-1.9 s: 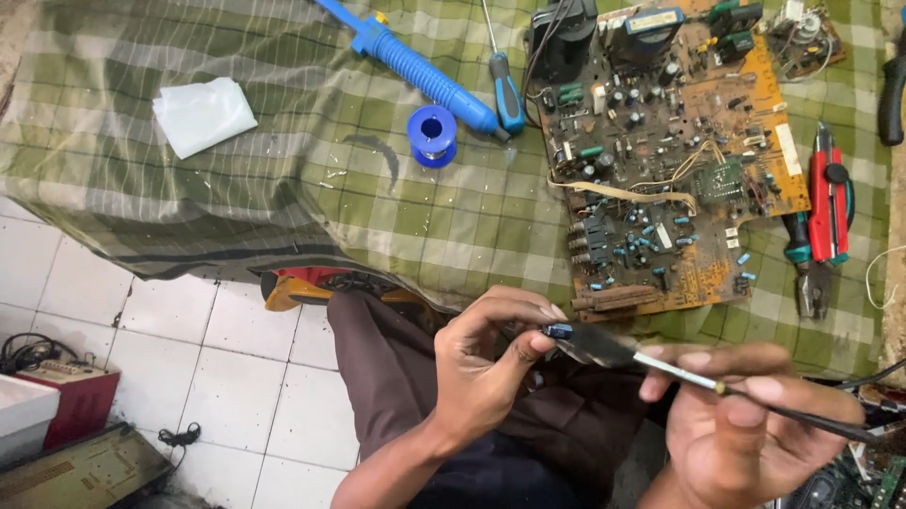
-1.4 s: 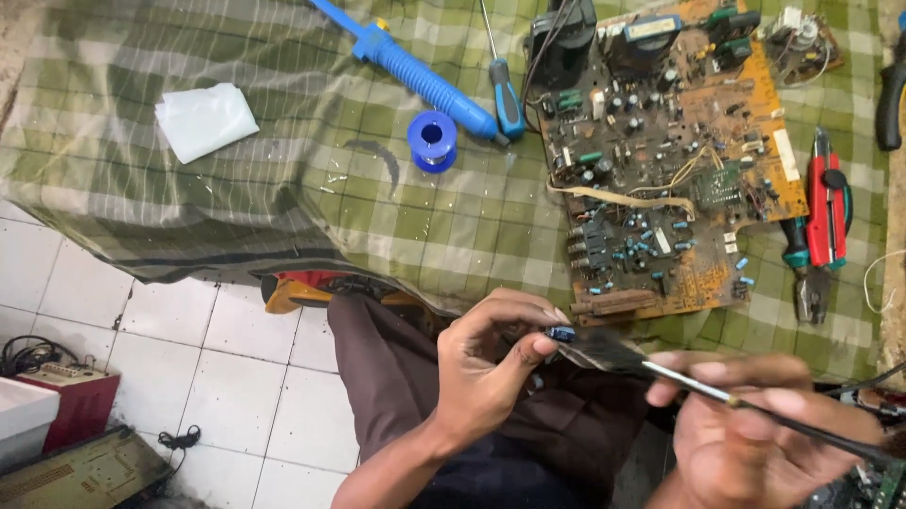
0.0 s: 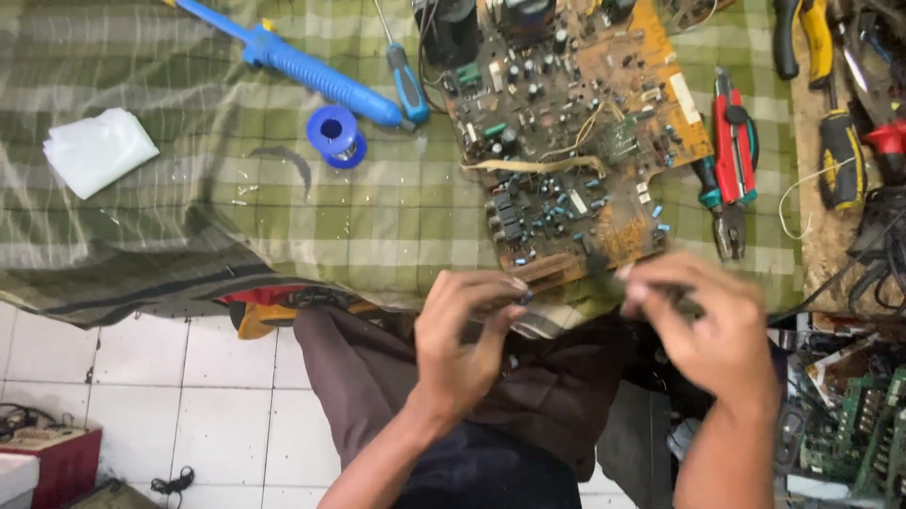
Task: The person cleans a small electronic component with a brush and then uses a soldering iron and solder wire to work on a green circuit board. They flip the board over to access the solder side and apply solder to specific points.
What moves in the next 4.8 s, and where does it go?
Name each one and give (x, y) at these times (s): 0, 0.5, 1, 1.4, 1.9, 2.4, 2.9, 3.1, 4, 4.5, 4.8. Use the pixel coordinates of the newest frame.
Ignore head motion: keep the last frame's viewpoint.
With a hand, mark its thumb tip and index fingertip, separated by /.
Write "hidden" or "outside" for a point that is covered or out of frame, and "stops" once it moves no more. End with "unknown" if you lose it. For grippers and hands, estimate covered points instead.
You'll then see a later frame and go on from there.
small blue capacitor: (521, 298) (474, 264) (436, 235) (409, 182) (413, 186) (417, 188) (422, 187) stops
small black-handled brush: (648, 287) (626, 263) (623, 279) (618, 277) (650, 205) (608, 272) (619, 248) (630, 225) (625, 263) (593, 273) (570, 288)
left hand: (522, 301)/(515, 292) (551, 277)/(544, 268) (439, 241)/(430, 232) (411, 187)/(407, 180) (413, 191)/(409, 187) (418, 193)/(411, 187) (421, 192)/(414, 187) stops
right hand: (652, 281)/(643, 281) (624, 263)/(617, 258) (615, 281)/(618, 281) (622, 284)/(617, 287) (648, 218)/(646, 218) (621, 267)/(614, 260) (636, 241)/(634, 235) (636, 228)/(636, 226) (629, 263)/(626, 254) (595, 273)/(597, 264) (573, 292)/(573, 288)

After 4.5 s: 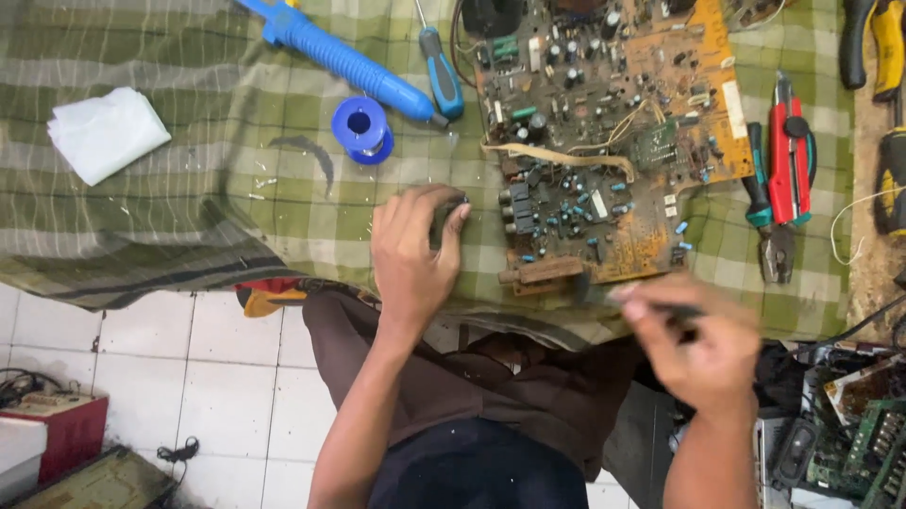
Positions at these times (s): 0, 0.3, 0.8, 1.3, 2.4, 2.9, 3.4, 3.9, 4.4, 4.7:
small blue capacitor: (464, 199) (462, 203) (457, 202) (461, 231) (500, 351) (489, 364) (491, 377) stops
small black-handled brush: (640, 301) (615, 316) (633, 324) (654, 344) (681, 397) (634, 421) (638, 420) (696, 459) (676, 447) (716, 456)
left hand: (462, 202)/(457, 198) (461, 204)/(456, 199) (460, 207)/(452, 199) (461, 237)/(465, 222) (494, 342)/(487, 336) (455, 370)/(485, 357) (472, 370)/(471, 370) (478, 367)/(475, 376) (473, 393)/(473, 360) (476, 396)/(475, 364)
right hand: (643, 302)/(645, 291) (617, 321)/(618, 317) (635, 331)/(639, 320) (664, 354)/(668, 333) (680, 412)/(687, 382) (641, 423)/(652, 405) (651, 433)/(649, 405) (705, 482)/(711, 453) (676, 475)/(694, 438) (720, 484)/(727, 447)

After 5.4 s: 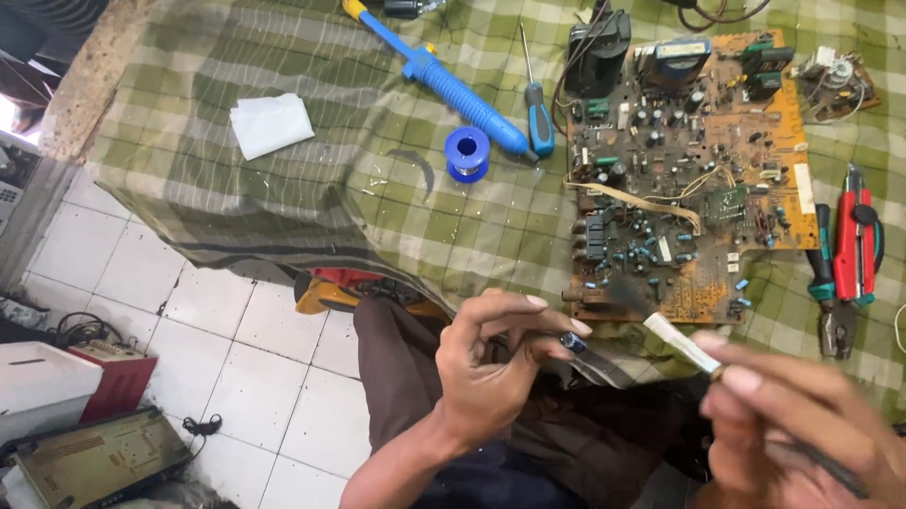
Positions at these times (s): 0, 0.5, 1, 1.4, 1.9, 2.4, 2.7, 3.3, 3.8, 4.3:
small blue capacitor: (572, 342) (567, 343) (556, 343) (530, 331) (533, 333) (544, 347) (545, 344) (535, 345) (529, 330) (538, 342)
small black-handled brush: (718, 372) (704, 364) (733, 384) (692, 411) (736, 429) (752, 420) (764, 435) (742, 435) (818, 388) (799, 403)
left hand: (547, 333)/(535, 310) (548, 337)/(546, 329) (550, 335)/(538, 323) (526, 324)/(519, 317) (524, 339)/(521, 324) (534, 348)/(530, 335) (536, 345)/(516, 323) (513, 339)/(492, 328) (532, 352)/(487, 300) (534, 347)/(500, 309)
right hand: (731, 423)/(748, 383) (717, 398)/(724, 379) (735, 418)/(721, 366) (699, 414)/(695, 385) (751, 446)/(720, 409) (768, 437)/(744, 410) (767, 442)/(726, 395) (767, 449)/(719, 393) (850, 396)/(767, 354) (809, 399)/(739, 345)

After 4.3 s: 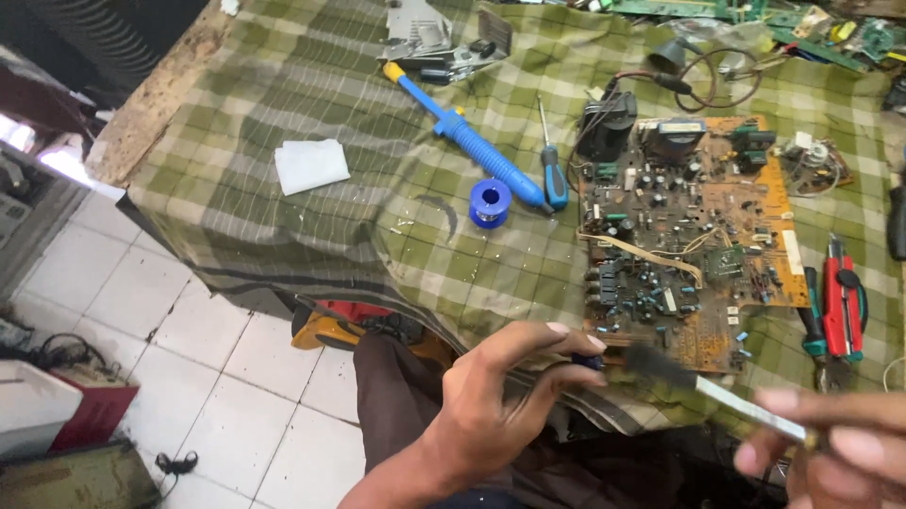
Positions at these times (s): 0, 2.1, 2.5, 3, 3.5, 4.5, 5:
small blue capacitor: (587, 361) (575, 351) (574, 244) hidden hidden hidden hidden
small black-handled brush: (810, 437) (882, 396) outside hidden hidden (899, 294) (899, 294)
left hand: (580, 367)/(558, 329) (575, 363)/(556, 313) (575, 268)/(583, 227) (533, 124)/(551, 94) (608, 192)/(593, 158) (589, 242)/(584, 227) (610, 345)/(594, 318)
right hand: (818, 434)/(752, 381) (897, 417)/(844, 385) (893, 344)/(891, 324) (864, 346)/(861, 330) (892, 337)/(902, 317) (834, 341)/(860, 322) (816, 292)/(830, 260)

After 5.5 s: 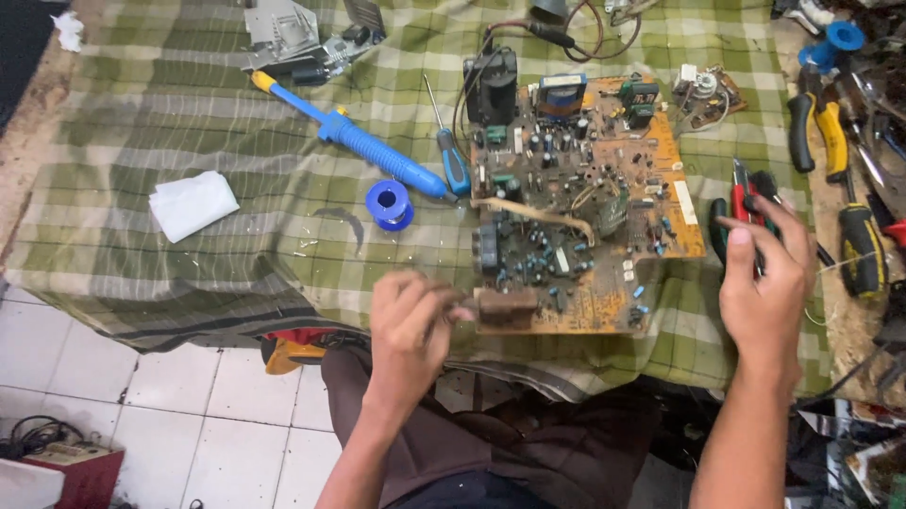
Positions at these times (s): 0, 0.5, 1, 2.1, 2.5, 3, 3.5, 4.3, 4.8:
large green and brown circuit board: (580, 202) (586, 197) (688, 71) (544, 171) (546, 166) (546, 177) (571, 173) (571, 173) (562, 172)
blue spool of solder wire: (389, 205) (389, 205) (389, 205) (385, 205) (392, 205) (379, 250) (511, 402) (473, 429) (385, 379)
left hand: (471, 306)/(458, 296) (468, 311)/(463, 310) (556, 271)/(563, 271) (400, 217)/(402, 196) (410, 205)/(375, 166) (379, 261)/(342, 227) (502, 434)/(509, 365) (472, 452)/(476, 379) (390, 393)/(368, 337)
right hand: (740, 233)/(725, 221) (675, 228)/(712, 244) outside (452, 295)/(444, 269) (620, 326)/(728, 269) (570, 344)/(689, 278) (542, 437)/(532, 369) (586, 410)/(579, 417) (646, 286)/(625, 292)

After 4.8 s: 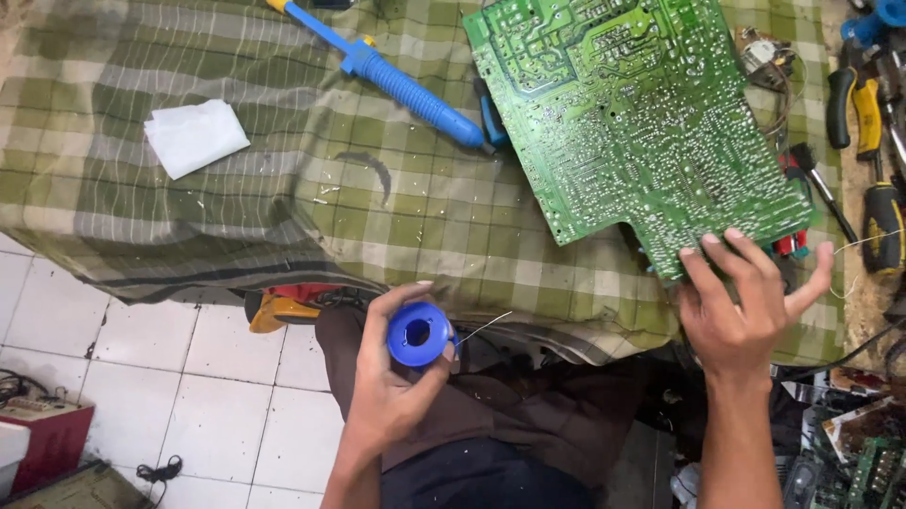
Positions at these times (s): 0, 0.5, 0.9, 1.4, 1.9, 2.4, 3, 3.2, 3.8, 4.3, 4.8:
large green and brown circuit board: (637, 124) (766, 7) (816, 6) (756, 6) outside (740, 17) (671, 114) (676, 112) (731, 108) (732, 102) (738, 73)
blue spool of solder wire: (419, 336) (413, 339) (423, 339) (416, 340) (421, 336) (426, 330) (436, 327) (443, 327) (435, 324) (544, 4) (536, 48)
left hand: (450, 349)/(425, 289) (444, 351)/(420, 295) (454, 352)/(432, 295) (446, 353)/(424, 296) (452, 350)/(428, 292) (460, 340)/(434, 287) (472, 337)/(448, 284) (479, 337)/(456, 284) (475, 336)/(447, 278) (585, 1)/outside (577, 17)/(562, 21)
right hand: (701, 252)/(679, 257) outside/(892, 82) outside (899, 115)/(875, 96) outside/(890, 88) (887, 139)/(837, 139) (720, 243)/(714, 240) (710, 249)/(712, 248) (803, 242)/(842, 222) (817, 187)/(883, 179) (891, 117)/outside

